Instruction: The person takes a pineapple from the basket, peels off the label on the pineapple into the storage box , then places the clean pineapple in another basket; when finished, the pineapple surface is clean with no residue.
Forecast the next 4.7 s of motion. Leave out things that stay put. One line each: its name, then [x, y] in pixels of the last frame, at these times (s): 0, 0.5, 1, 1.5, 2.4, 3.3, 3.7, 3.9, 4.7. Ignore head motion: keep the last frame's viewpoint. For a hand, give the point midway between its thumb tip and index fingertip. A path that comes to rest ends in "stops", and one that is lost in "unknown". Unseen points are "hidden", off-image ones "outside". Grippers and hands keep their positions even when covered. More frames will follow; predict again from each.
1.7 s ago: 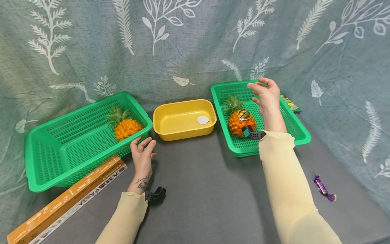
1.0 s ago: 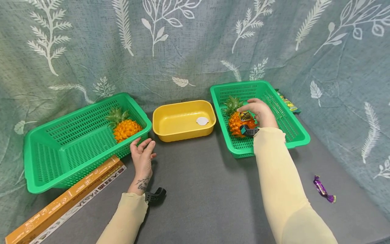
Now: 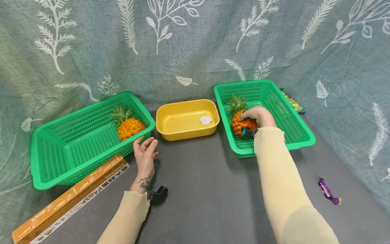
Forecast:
orange pineapple with green crown: [241, 121] [245, 112] [233, 97] [204, 107] [185, 151] [188, 162] stops
round sticker label with white back: hidden hidden [239, 90] [218, 106] [200, 151] [200, 159] [199, 161] [199, 161] [196, 159]
left hand: [144, 137] [144, 137] [145, 137] [143, 137] [133, 137] [132, 137] [137, 138] [145, 143] [156, 160]
right hand: [232, 119] [237, 108] [228, 93] [203, 106] [185, 151] [188, 160] [188, 161] [188, 162] [184, 159]

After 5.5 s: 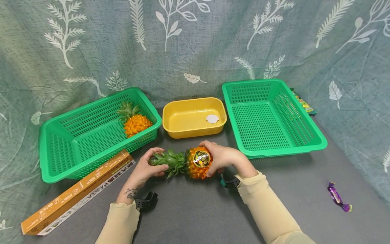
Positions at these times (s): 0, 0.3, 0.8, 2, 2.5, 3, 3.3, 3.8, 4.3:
orange pineapple with green crown: [191, 163] [190, 158] [190, 154] stops
round sticker label with white back: [201, 158] [199, 154] [200, 150] [198, 149] [199, 149] [198, 150] [194, 150] [183, 137] [178, 99]
right hand: [195, 159] [194, 153] [194, 149] [191, 141] [192, 143] [193, 146] [193, 153] [184, 141] [174, 105]

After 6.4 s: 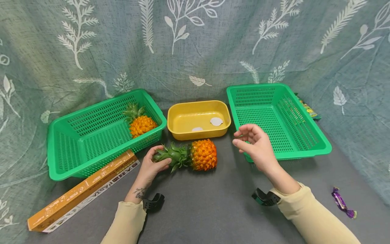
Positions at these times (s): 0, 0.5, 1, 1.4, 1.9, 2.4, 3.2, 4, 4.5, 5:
orange pineapple with green crown: [195, 155] [195, 155] [195, 155] [196, 154] [196, 154] [197, 154] [191, 176] [190, 174] stops
left hand: [161, 152] [161, 152] [161, 152] [161, 145] [200, 138] [205, 146] [196, 181] [177, 161] [182, 166] [183, 168]
right hand: [227, 136] [237, 161] [237, 164] [244, 158] stops

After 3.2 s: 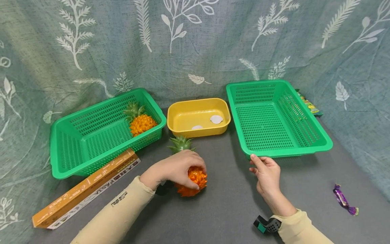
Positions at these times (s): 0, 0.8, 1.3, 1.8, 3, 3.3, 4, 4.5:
orange pineapple with green crown: [190, 174] [189, 172] [189, 171] [189, 171] [165, 159] [129, 123] [103, 125] [115, 134]
left hand: [195, 179] [176, 160] [181, 165] [182, 166] [154, 156] [117, 121] [99, 116] [105, 118]

